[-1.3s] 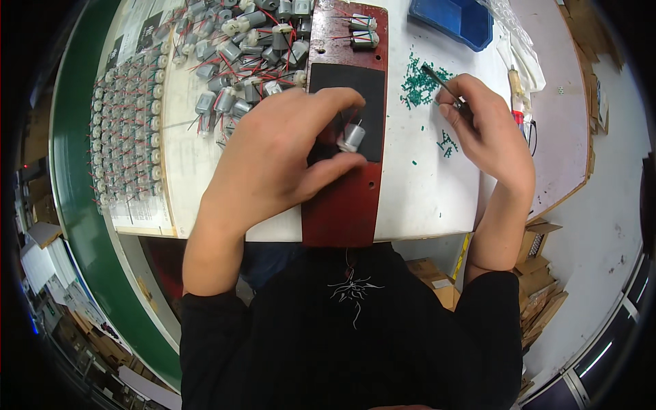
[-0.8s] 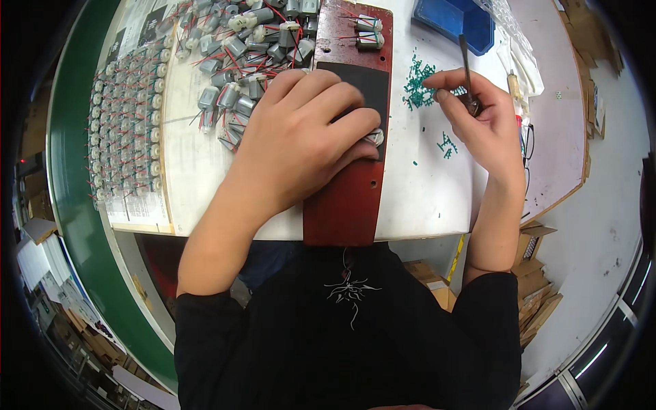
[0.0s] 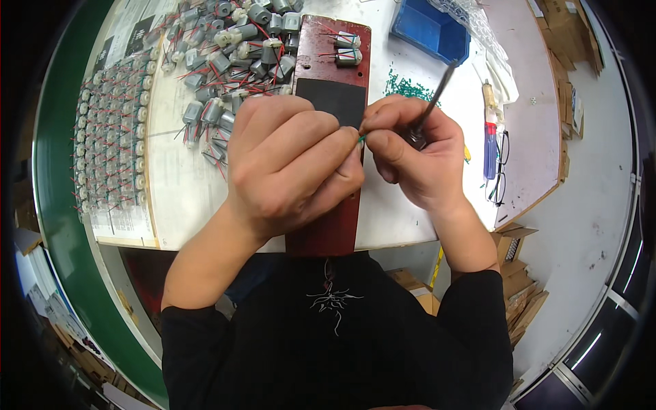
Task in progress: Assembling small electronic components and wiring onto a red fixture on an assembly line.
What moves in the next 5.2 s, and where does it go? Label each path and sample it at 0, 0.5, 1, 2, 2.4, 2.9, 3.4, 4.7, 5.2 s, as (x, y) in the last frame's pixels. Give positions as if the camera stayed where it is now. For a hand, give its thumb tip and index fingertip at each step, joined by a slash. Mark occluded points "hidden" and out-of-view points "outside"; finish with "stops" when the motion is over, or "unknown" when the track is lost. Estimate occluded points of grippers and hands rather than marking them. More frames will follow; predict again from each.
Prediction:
small silver motor with wires: (351, 146) (353, 142) (347, 145) (341, 145) (343, 143) (350, 146) (350, 145) (352, 143) (354, 83)
flat-head screwdriver: (433, 105) (445, 94) (399, 107) (393, 103) (390, 104) (402, 119) (372, 136) hidden hidden
left hand: (342, 147)/(346, 136) (331, 134)/(342, 108) (334, 146)/(344, 125) (335, 148)/(341, 123) (346, 151)/(344, 123) (346, 151)/(359, 131) (346, 150)/(355, 130) (347, 148)/(354, 125) (282, 83)/(269, 68)
right hand: (368, 143)/(365, 125) (391, 109)/(382, 100) (366, 142)/(363, 133) (358, 142)/(361, 126) (359, 141)/(360, 124) (402, 134)/(408, 137) (376, 135)/(404, 140) (378, 133)/(398, 140) (356, 91)/(351, 74)

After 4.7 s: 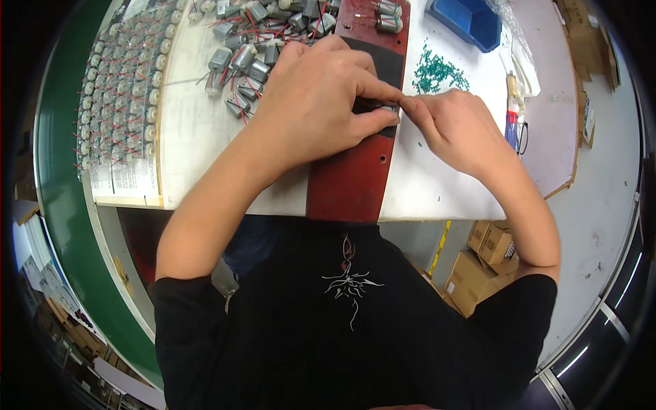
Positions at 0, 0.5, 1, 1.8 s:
small silver motor with wires: (388, 110) (394, 53) (388, 44) (388, 44)
small silver motor with wires: hidden hidden (312, 14) (374, 97)
left hand: (380, 116)/(389, 94) (322, 42)/(309, 26) (327, 14)/outside (360, 112)/(375, 77)
right hand: (409, 107)/(426, 118) (392, 63)/(390, 44) (446, 115)/(450, 104) (434, 111)/(438, 102)

